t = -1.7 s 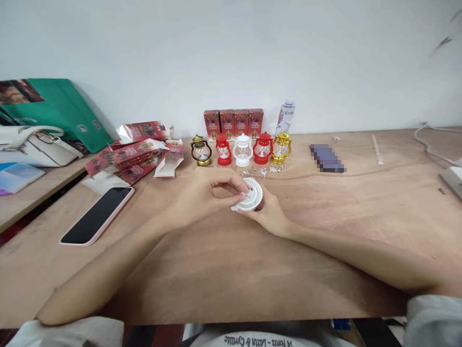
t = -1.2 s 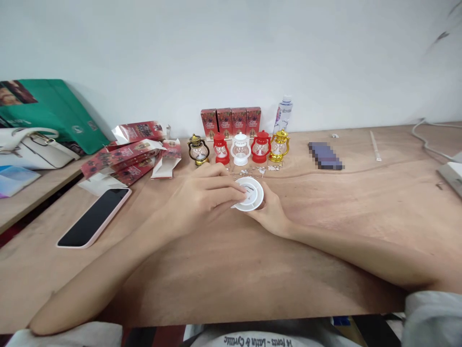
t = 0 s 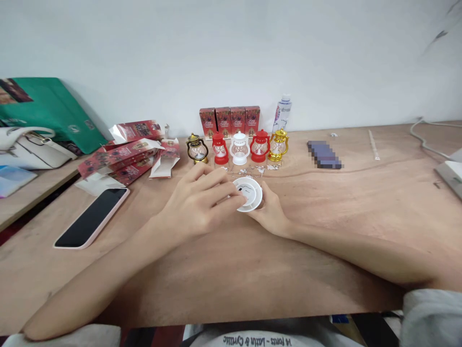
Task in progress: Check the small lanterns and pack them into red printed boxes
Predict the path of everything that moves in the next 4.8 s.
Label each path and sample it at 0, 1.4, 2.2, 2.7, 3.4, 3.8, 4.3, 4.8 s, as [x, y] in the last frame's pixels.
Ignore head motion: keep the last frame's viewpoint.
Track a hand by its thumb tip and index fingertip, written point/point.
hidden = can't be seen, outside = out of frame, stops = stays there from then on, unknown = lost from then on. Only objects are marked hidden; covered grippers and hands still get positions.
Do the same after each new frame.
small white lantern: [248, 195] [247, 196] [247, 196] [244, 212] [246, 195] [246, 195] [245, 191] [244, 195]
left hand: [239, 197]/[242, 201] [237, 197]/[242, 202] [235, 195]/[241, 200] [246, 216]/[244, 191] [253, 198]/[252, 190] [249, 207]/[243, 185] [215, 161]/[214, 161] [226, 190]/[228, 183]
right hand: [240, 208]/[248, 192] [239, 211]/[245, 191] [240, 211]/[245, 194] [240, 219]/[249, 206] [236, 214]/[243, 190] [236, 218]/[235, 184] [234, 221]/[239, 202] [233, 219]/[237, 190]

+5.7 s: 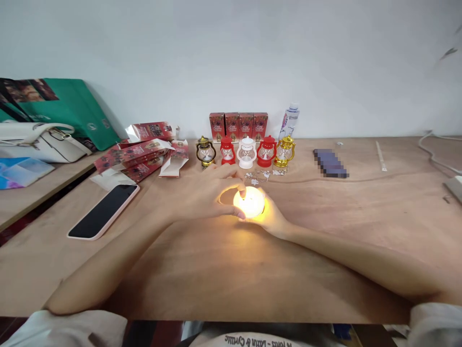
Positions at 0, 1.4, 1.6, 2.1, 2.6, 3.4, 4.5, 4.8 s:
small white lantern: [250, 202] [248, 196] [248, 195] [246, 198] [240, 211] [240, 211] [239, 211] [241, 195]
small white plastic tab: hidden hidden [203, 190] [227, 180] hidden hidden hidden hidden
left hand: [247, 214]/[240, 200] [205, 195]/[200, 195] [201, 193]/[201, 196] [228, 177]/[229, 180] [236, 198]/[238, 209] [231, 197]/[239, 210] [239, 196]/[238, 198] [223, 171]/[215, 176]
right hand: [237, 221]/[248, 198] [238, 219]/[243, 195] [238, 218]/[243, 194] [238, 222]/[241, 194] [235, 233]/[243, 211] [235, 231]/[242, 210] [236, 231]/[243, 211] [241, 210]/[252, 201]

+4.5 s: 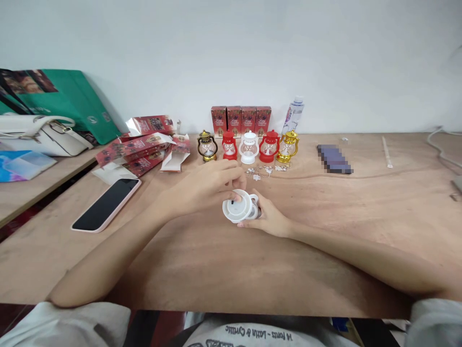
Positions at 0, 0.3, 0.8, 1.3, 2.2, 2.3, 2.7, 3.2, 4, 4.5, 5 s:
small white lantern: [240, 206] [243, 190] [251, 194] [250, 202] [248, 206] [245, 205] [244, 202] [245, 206] [246, 208] [247, 204] [248, 203]
thin wire lantern handle: [208, 185] [208, 185] [209, 185] [215, 185] [235, 185] [234, 184] [219, 182] [224, 181] [228, 178] stops
left hand: [241, 191]/[240, 193] [225, 166]/[217, 171] [202, 191]/[197, 192] [214, 164]/[208, 169] [247, 181]/[243, 187] [246, 182]/[240, 187] [236, 169]/[225, 179] [241, 171]/[226, 180] [232, 169]/[225, 177] stops
right hand: [237, 226]/[244, 206] [242, 206]/[254, 196] [255, 194]/[263, 185] [253, 197]/[250, 189] [245, 214]/[246, 195] [240, 225]/[242, 196] [246, 217]/[241, 195] [249, 223]/[241, 198] [256, 223]/[245, 207] [254, 215]/[243, 201] [256, 214]/[242, 202]

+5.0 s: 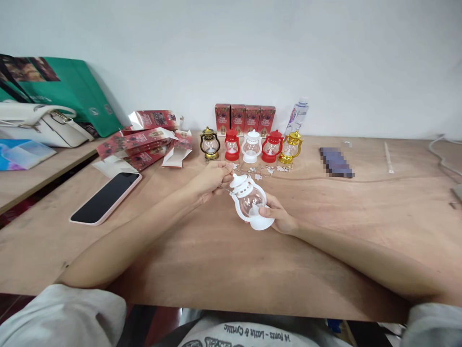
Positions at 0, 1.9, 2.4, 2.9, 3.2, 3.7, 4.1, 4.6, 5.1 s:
small white lantern: [251, 201] [257, 188] [258, 188] [287, 183] [299, 178] [304, 181] stops
red printed lantern box: [178, 149] [178, 149] [177, 149] [177, 147] [184, 145] [238, 164] [257, 163] [259, 156] [241, 144]
right hand: [258, 212]/[244, 200] [248, 201]/[257, 178] [252, 204]/[257, 177] [283, 185]/[285, 174] [297, 182]/[300, 167] [261, 174]/[280, 135] [252, 162]/[265, 133] [279, 141]/[278, 134] [261, 158]/[266, 142]

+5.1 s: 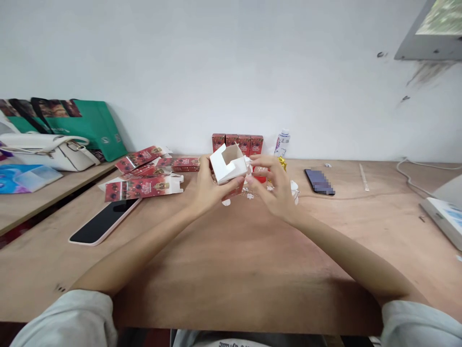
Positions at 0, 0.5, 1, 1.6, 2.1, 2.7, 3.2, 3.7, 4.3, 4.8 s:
red printed lantern box: [230, 171] [239, 180] [244, 194] [240, 192] [240, 196] stops
left hand: [243, 180]/[222, 162] [251, 199]/[232, 163] [237, 189]/[243, 164] [238, 187]/[247, 166] [240, 183]/[227, 175] [247, 204]/[253, 158] [244, 195]/[244, 169] [246, 192]/[240, 176] [247, 194]/[243, 160] [248, 195]/[249, 176]
right hand: [248, 180]/[250, 168] [235, 198]/[240, 171] [258, 207]/[254, 180] [257, 200]/[264, 175] [255, 203]/[258, 178] [250, 198]/[248, 177] [250, 188]/[239, 167] [251, 182]/[241, 165] [252, 176]/[247, 171] [251, 177]/[249, 165]

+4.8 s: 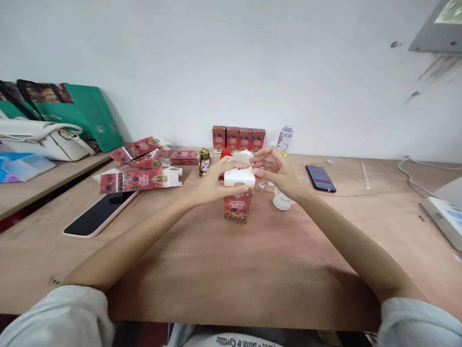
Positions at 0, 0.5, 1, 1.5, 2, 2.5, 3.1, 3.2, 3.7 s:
red printed lantern box: [238, 191] [250, 190] [248, 186] [248, 190] [247, 192] [244, 195] [236, 190] [235, 189] [263, 138]
left hand: [249, 191]/[250, 171] [261, 213]/[247, 168] [262, 204]/[251, 151] [264, 212]/[255, 153] [264, 210]/[254, 161] [264, 205]/[256, 165] [257, 192]/[249, 160] [253, 187]/[246, 156] [211, 136]/[219, 154]
right hand: [254, 171]/[252, 159] [255, 173]/[250, 178] [263, 178]/[257, 164] [260, 187]/[260, 169] [257, 179]/[260, 169] [257, 175]/[258, 169] [252, 170]/[260, 165] [254, 165]/[265, 161] [302, 131]/[309, 135]

